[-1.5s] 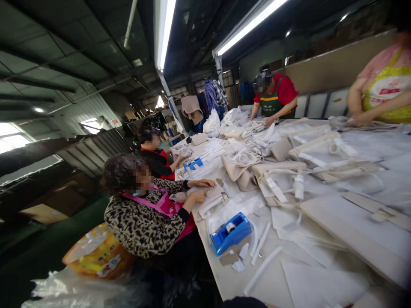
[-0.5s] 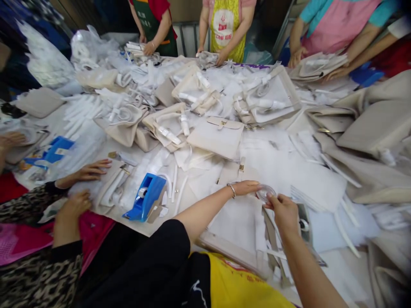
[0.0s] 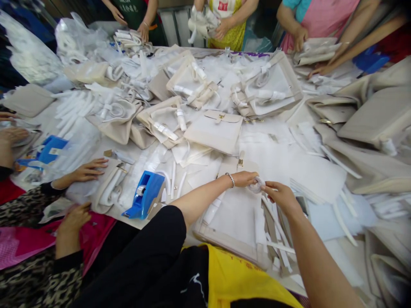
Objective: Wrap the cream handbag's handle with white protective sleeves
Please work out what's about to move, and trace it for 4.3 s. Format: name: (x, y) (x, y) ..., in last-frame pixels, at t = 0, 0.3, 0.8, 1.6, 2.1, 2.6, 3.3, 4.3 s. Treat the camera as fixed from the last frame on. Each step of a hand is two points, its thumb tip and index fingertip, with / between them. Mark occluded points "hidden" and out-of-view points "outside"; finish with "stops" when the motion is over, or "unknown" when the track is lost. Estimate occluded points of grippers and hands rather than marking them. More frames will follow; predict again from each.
white protective sleeve: (259, 224) (259, 224) (259, 224) (259, 224) (259, 224) (260, 225) (255, 220) (248, 207)
left hand: (257, 184)/(259, 183) (256, 188)/(261, 188) (247, 183)/(250, 183) (251, 198)/(247, 194) (246, 199)/(247, 199) (247, 198)/(245, 199) (246, 207)/(245, 206) (253, 210)/(247, 209)
right hand: (259, 188)/(261, 188) (254, 191)/(258, 191) (253, 184)/(256, 186) (254, 194)/(254, 196) (247, 198)/(250, 201) (262, 214)/(268, 219) (256, 219)/(255, 213) (248, 203)/(248, 203)

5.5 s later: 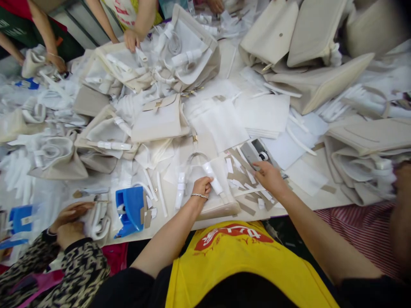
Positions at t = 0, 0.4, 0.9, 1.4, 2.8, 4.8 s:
right hand: (256, 172)/(254, 165) (247, 209)/(246, 205) (259, 191)/(259, 192) (241, 186)/(243, 189) (245, 192)/(243, 193) unknown

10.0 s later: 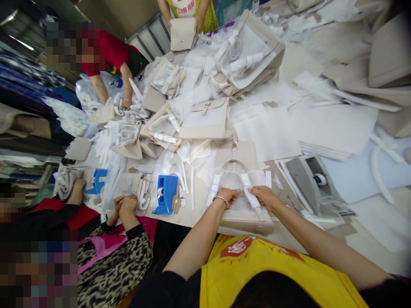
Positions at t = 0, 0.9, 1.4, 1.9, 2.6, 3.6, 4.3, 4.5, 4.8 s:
left hand: (240, 190)/(239, 195) (248, 191)/(246, 196) (250, 193)/(247, 196) stops

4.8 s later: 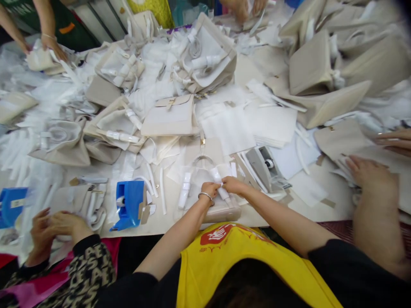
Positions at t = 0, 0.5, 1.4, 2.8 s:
right hand: (223, 188)/(221, 190) (288, 177)/(286, 176) unknown

